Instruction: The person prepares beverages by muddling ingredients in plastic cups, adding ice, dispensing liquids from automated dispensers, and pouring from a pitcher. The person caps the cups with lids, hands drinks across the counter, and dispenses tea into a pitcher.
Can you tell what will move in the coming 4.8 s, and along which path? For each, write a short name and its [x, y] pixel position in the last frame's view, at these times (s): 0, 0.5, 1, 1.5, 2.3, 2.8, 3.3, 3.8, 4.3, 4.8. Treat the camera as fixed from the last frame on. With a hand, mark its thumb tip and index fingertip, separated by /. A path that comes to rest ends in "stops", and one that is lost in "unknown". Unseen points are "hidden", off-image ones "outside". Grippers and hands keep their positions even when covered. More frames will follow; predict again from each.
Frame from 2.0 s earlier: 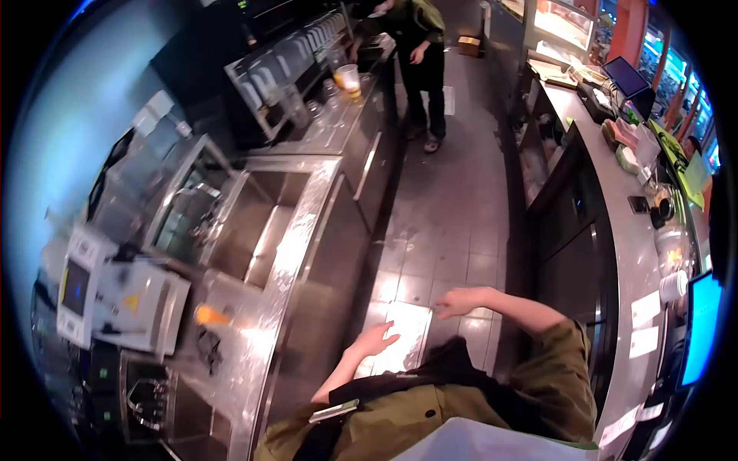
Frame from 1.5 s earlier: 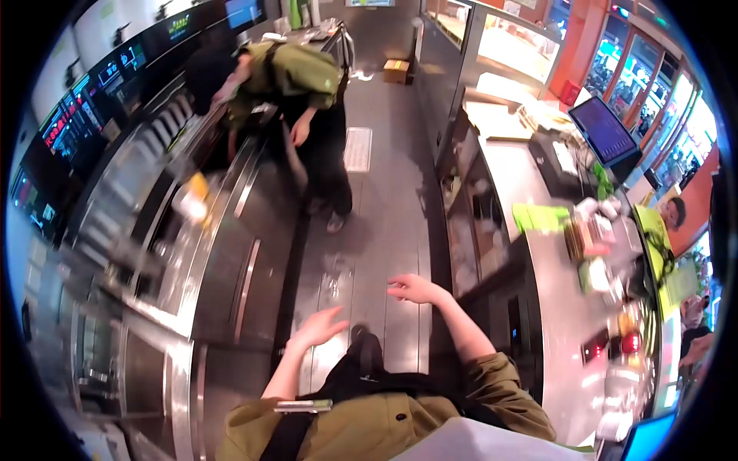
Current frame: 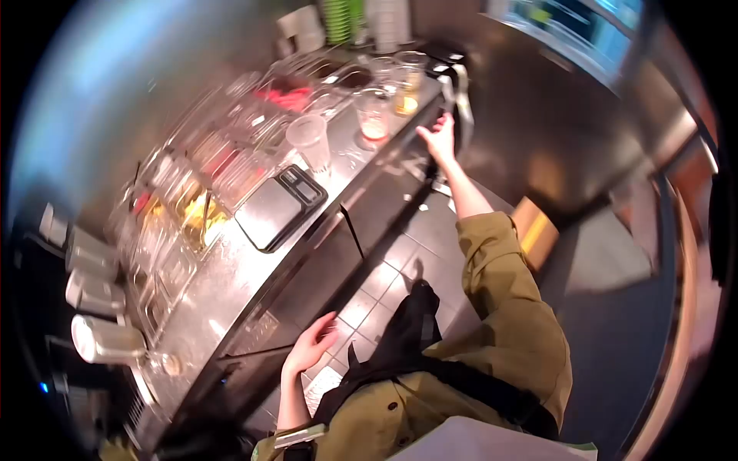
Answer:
clear plastic cup with citrus slices: [407, 85] [421, 127] outside outside [134, 457] [135, 402] [141, 401] [133, 400] [134, 398] [119, 401]
long frosted plastic muddler: [142, 385] [142, 385] [142, 385] [142, 385] [142, 385] [75, 388] [94, 401] [96, 403] [97, 401] [69, 400]
left hand: [337, 336]/[333, 314] [376, 284]/[364, 274] outside outside [140, 458]/outside [147, 407]/[129, 396] [154, 407]/[136, 389] [145, 406]/[128, 390] [148, 406]/[129, 389] [128, 405]/[118, 395]
right hand: [416, 128]/[445, 113] [422, 142]/[427, 116] [187, 459]/[180, 459] [131, 440]/[128, 441] [132, 417]/[128, 410] [78, 387]/[73, 379] [95, 406]/[94, 394] stops

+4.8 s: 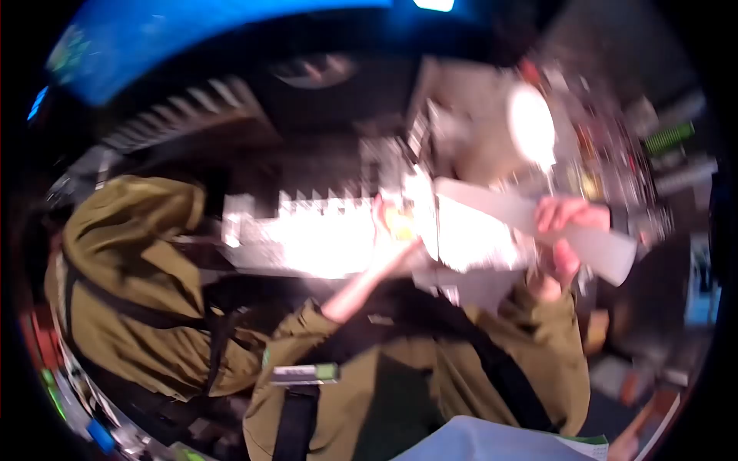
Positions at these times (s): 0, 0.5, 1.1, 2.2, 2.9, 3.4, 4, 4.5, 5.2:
clear plastic cup with citrus slices: [400, 219] [314, 140] [316, 118] [329, 109] [332, 109] [330, 104] [329, 107] [331, 108] [314, 135]
long frosted plastic muddler: [533, 226] [432, 172] [425, 201] [425, 201] [425, 201] [425, 201] [425, 201] [425, 201] hidden
left hand: [421, 237]/[379, 199] [332, 146]/[285, 107] [332, 117]/[285, 72] [347, 111]/[296, 65] [351, 105]/[290, 67] [346, 109]/[288, 72] [344, 110]/[289, 73] [347, 111]/[293, 73] [316, 143]/[296, 126]
right hand: [562, 247]/[575, 213] [438, 205]/[435, 190] [301, 18]/outside [535, 128]/[582, 121] [543, 156]/[579, 151] [534, 151]/[564, 141] [529, 163]/[559, 159] [527, 173]/[554, 167] [403, 169]/[408, 157]

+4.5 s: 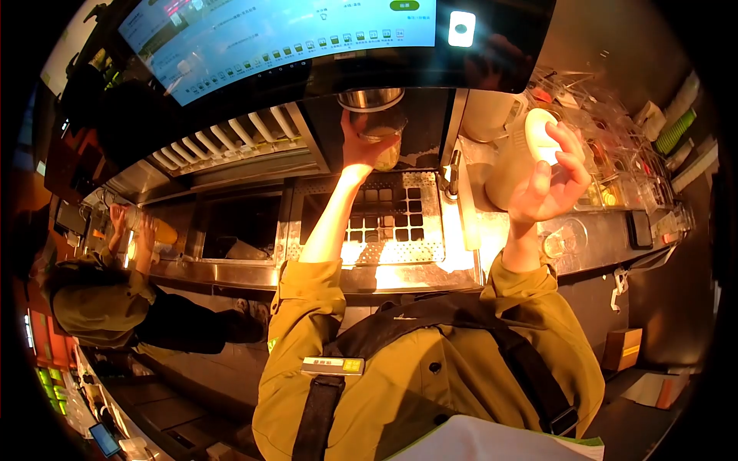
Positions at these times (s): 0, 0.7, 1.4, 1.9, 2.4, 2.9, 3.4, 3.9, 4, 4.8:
clear plastic cup with citrus slices: [382, 137] [366, 162] [166, 372] [149, 424] [97, 355] [84, 273] [92, 244] [93, 236] [94, 236] [94, 318]
left hand: [396, 139]/[347, 106] [369, 167]/[347, 155] [175, 370]/[159, 384] [151, 418]/[149, 434] [99, 355]/[95, 357] [86, 275]/[82, 271] [93, 248]/[90, 236] [93, 242]/[92, 229] [94, 241]/[93, 228] [93, 324]/[93, 304]
right hand: [543, 161]/[561, 151] [448, 184]/[451, 173] [178, 330]/[174, 326] [137, 405]/[132, 400] [101, 302]/[102, 294] [97, 244]/[98, 234] [93, 238]/[91, 232] [92, 235]/[88, 232] [93, 235]/[88, 231] [130, 349]/[133, 348]

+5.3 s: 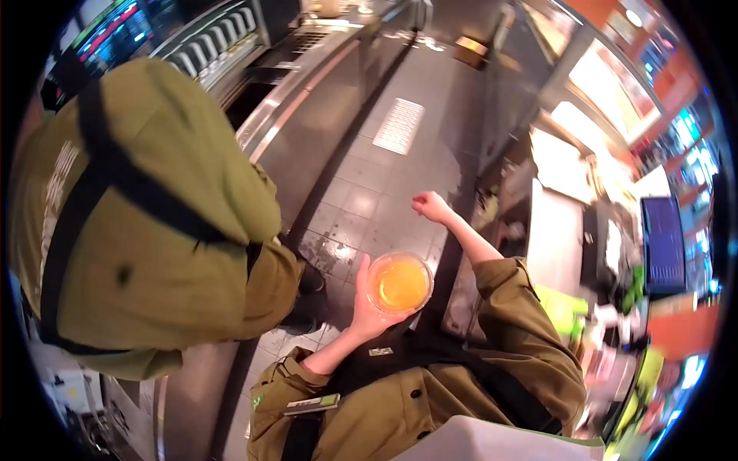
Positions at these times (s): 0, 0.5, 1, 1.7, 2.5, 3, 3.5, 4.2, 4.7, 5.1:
clear plastic cup with citrus slices: [399, 284] [306, 121] [261, 122] [256, 109] [234, 112] [221, 107] [225, 119] [310, 271] outside hidden
metal ice scoop: hidden hidden [243, 156] [244, 159] [233, 127] [210, 91] [227, 112] hidden hidden hidden
left hand: [410, 310]/[363, 255] [333, 122]/[273, 131] [271, 113]/[256, 129] [261, 98]/[261, 112] [240, 103]/[229, 128] [214, 112]/[212, 119] [234, 109]/[223, 136] [303, 245]/[336, 308] outside unknown
right hand: [413, 206]/[412, 202] [292, 104]/[289, 107] [252, 153]/[253, 153] [254, 163]/[254, 160] [228, 113]/[233, 114] [197, 82]/[198, 81] [220, 99]/[220, 101] [280, 265]/[281, 263] [307, 409]/[305, 410] outside

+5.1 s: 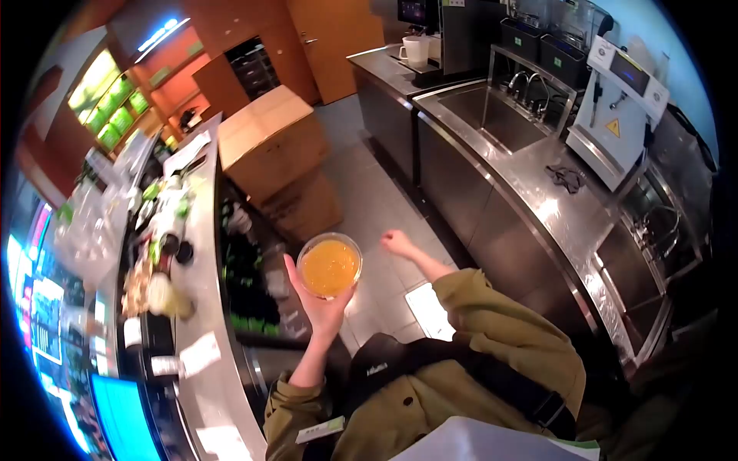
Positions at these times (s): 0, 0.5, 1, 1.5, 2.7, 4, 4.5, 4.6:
clear plastic cup with citrus slices: [329, 266] [352, 70] [376, 47] [429, 62] [451, 65] [335, 84] [195, 214] [181, 229]
translucent white tea pitcher: [415, 51] [415, 51] [426, 56] [455, 60] [464, 48] hidden hidden hidden
left hand: [354, 282]/[289, 254] [362, 73]/[333, 66] [381, 51]/[365, 40] [425, 67]/[426, 57] [450, 73]/[452, 64] [351, 85]/[312, 89] [208, 204]/[181, 232] [193, 219]/[171, 247]
right hand: [383, 241]/[383, 241] [395, 64]/[396, 63] [422, 59]/[421, 60] [456, 47]/[458, 43] [453, 42]/[452, 37] [423, 68]/[426, 64] [187, 217]/[168, 209] [180, 234]/[159, 229]

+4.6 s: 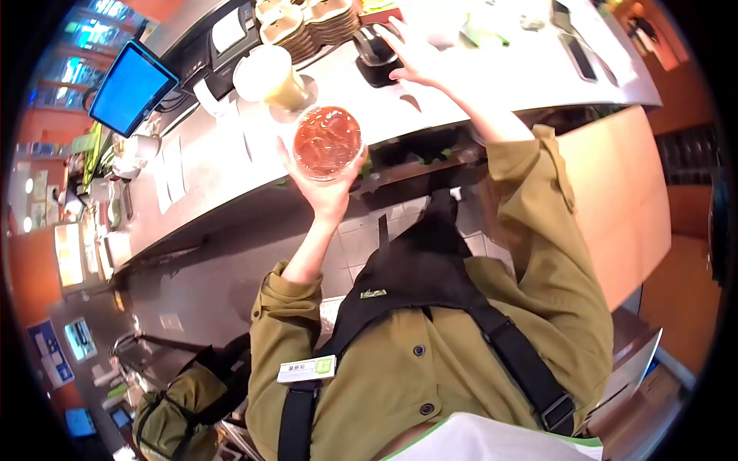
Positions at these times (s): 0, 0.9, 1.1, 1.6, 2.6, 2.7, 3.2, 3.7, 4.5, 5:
clear plastic cup with citrus slices: [326, 142] [322, 63] [336, 70] [340, 76] hidden hidden [340, 80] stops
thin white paper cup-seal sheet: hidden hidden hidden outside [336, 72] [350, 78] [345, 81] [338, 73] [332, 81] [330, 79]
left hand: [363, 160]/[279, 138] [349, 64]/[286, 82] [361, 73]/[299, 84] [366, 80]/[300, 91] [330, 94]/[340, 100] [335, 100]/[342, 105] [329, 103]/[334, 106] stops
right hand: [393, 72]/[381, 29] [415, 7]/outside outside outside [330, 16]/[325, 12] outside outside unknown

